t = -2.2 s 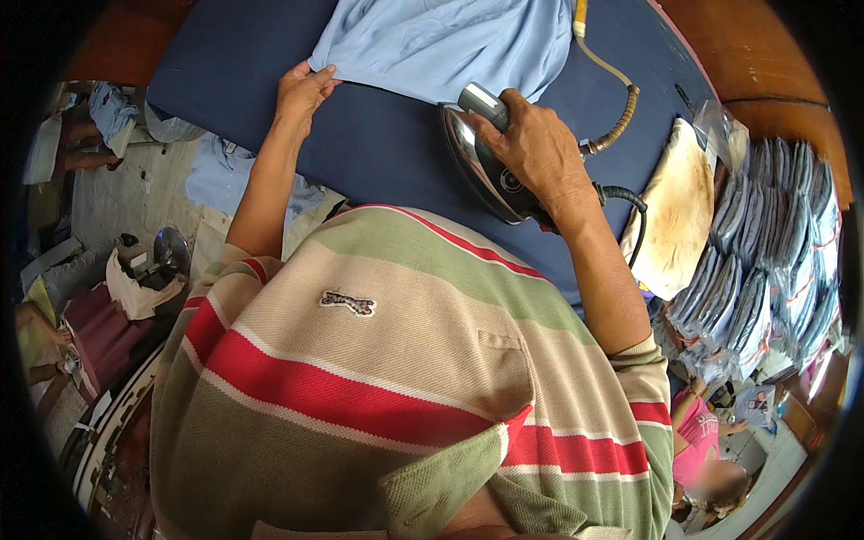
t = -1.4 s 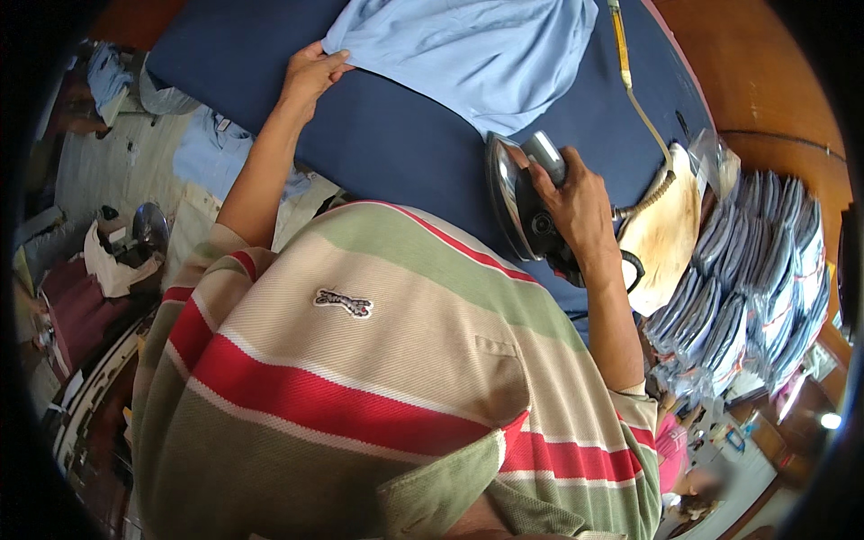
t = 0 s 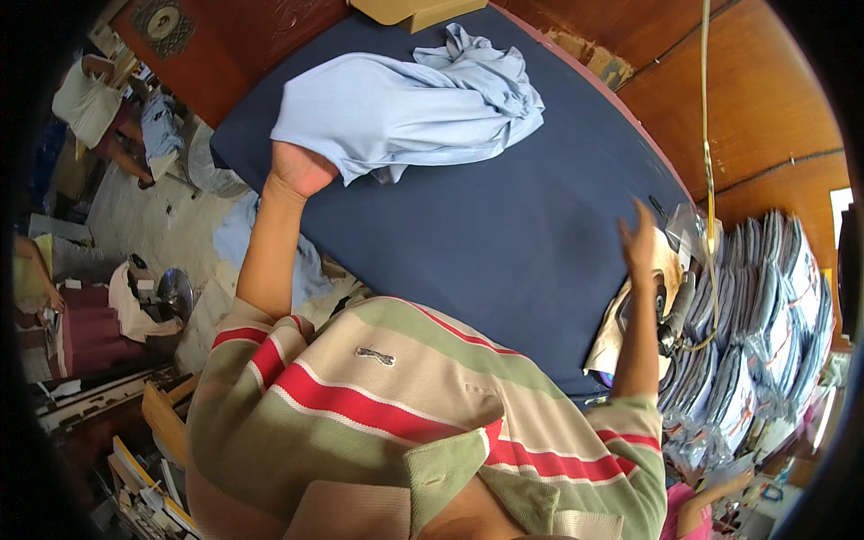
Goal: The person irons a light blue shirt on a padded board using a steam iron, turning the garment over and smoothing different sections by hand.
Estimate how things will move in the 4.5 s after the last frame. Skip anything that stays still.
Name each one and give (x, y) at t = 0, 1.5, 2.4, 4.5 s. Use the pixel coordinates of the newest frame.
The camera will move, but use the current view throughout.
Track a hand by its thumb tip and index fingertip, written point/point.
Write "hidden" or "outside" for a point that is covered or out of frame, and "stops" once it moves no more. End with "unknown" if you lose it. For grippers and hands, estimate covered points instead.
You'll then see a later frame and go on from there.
light blue shirt: (405, 111) (410, 117) (412, 132) (434, 9)
left hand: (288, 100)/(337, 81) (328, 73)/(324, 55) (352, 136)/(354, 109) unknown
right hand: (618, 216)/(633, 195) (482, 195)/(498, 160) (562, 225)/(567, 223) unknown

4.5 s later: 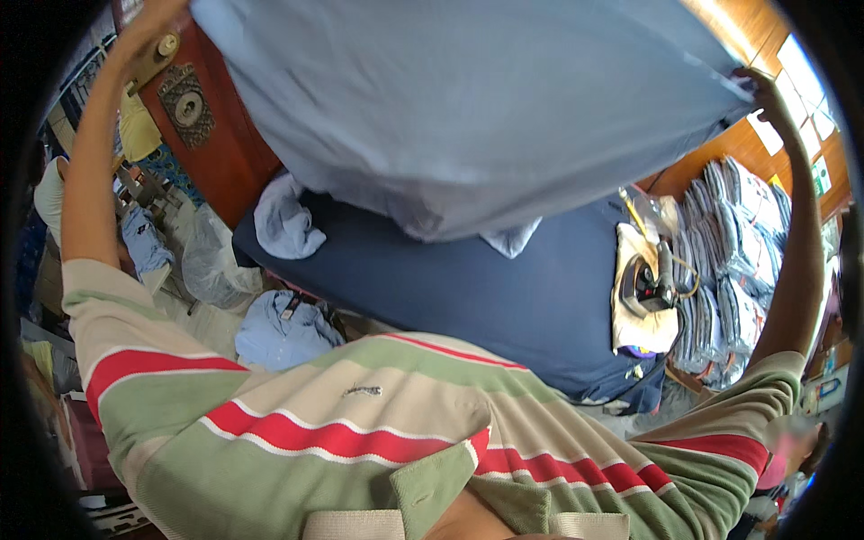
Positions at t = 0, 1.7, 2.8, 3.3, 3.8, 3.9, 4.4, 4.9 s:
light blue shirt: (459, 108) (430, 182) (465, 243) (450, 237) (451, 242) (447, 255) (452, 264) (442, 265)
left hand: outside (309, 288)/(319, 291) (310, 223)/(294, 207) (267, 325)/(244, 325) (295, 225)/(290, 242) (288, 230)/(281, 247) (308, 219)/(296, 220) (307, 211)/(301, 206)
right hand: (743, 90)/(722, 65) (613, 59)/(605, 58) (597, 268)/(604, 260) (586, 328)/(593, 328) (593, 338)/(588, 333) (592, 348)/(587, 343) (574, 293)/(575, 282) (576, 285)/(588, 270)

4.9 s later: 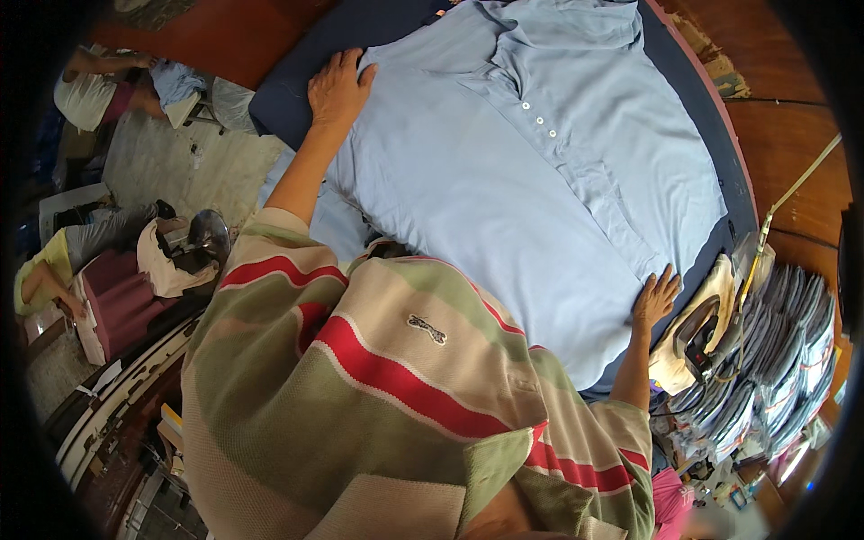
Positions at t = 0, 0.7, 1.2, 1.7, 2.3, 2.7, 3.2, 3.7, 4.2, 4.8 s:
light blue shirt: (533, 189) (561, 179) (545, 174) (571, 172) (581, 176) (562, 187) (564, 189) (542, 178) stops
steam iron: (706, 335) (706, 335) (706, 335) (706, 335) (706, 335) (706, 335) (706, 335) (702, 330) (705, 309) (495, 154)
left hand: (365, 64)/(357, 54) (481, 31)/(470, 14) outside (577, 11)/(590, 4) (623, 13)/(639, 13) (520, 10)/(527, 1) (487, 78)/(504, 51) (378, 80)/(353, 56) (415, 62)/(412, 46) (394, 64)/(382, 49)

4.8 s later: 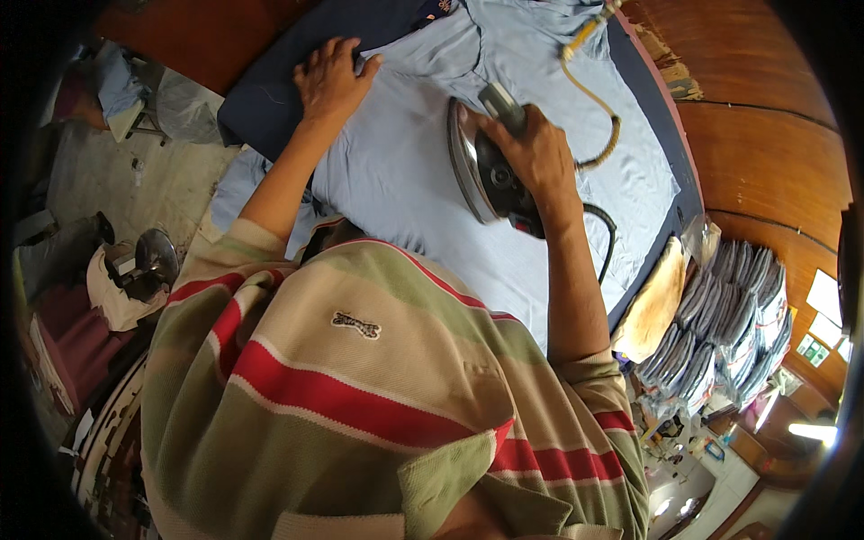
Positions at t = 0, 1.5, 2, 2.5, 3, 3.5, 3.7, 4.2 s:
light blue shirt: (513, 189) (513, 189) (513, 189) (496, 180) (496, 181) (490, 221) (496, 168) (472, 196)
steam iron: (493, 162) (412, 140) (404, 110) (390, 113) (372, 134) (413, 175) (456, 226) (577, 291)
left hand: (374, 62)/(360, 46) (350, 65)/(350, 60) (348, 50)/(341, 48) (330, 115)/(321, 120) (329, 140)/(322, 143) (321, 137)/(311, 138) (311, 134)/(304, 131) (315, 57)/(307, 55)
right hand: (494, 123)/(520, 123) (410, 118)/(438, 100) (388, 75)/(425, 62) (367, 77)/(409, 63) (354, 102)/(391, 82) (391, 140)/(420, 121) (432, 210)/(458, 191) (576, 273)/(592, 257)

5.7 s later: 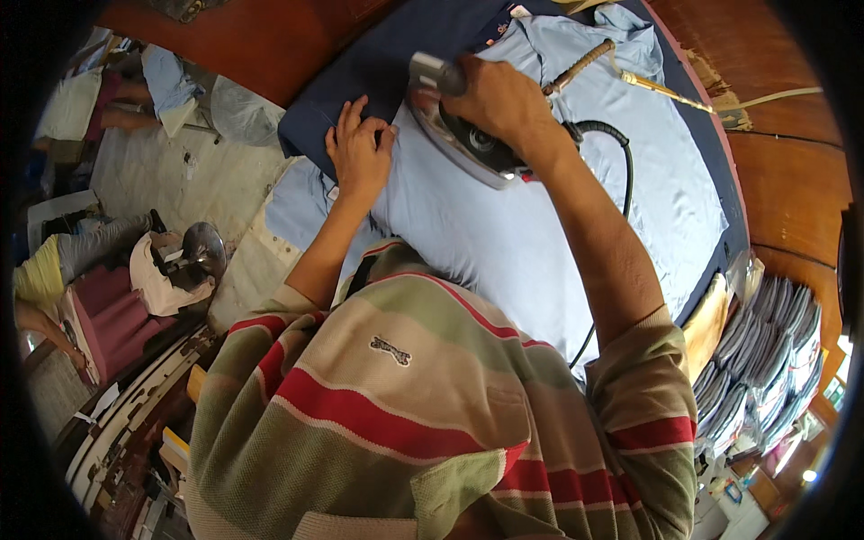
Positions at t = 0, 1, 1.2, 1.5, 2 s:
steam iron: (466, 131) (524, 162) (523, 183) (628, 281) (652, 275)
left hand: (391, 130)/(384, 128) (416, 81)/(408, 77) (400, 80)/(393, 72) (507, 90)/(517, 72) (517, 109)/(539, 82)
right hand: (448, 94)/(465, 71) (516, 118)/(546, 126) (513, 149)/(541, 151) (647, 252)/(650, 255) (669, 252)/(674, 252)

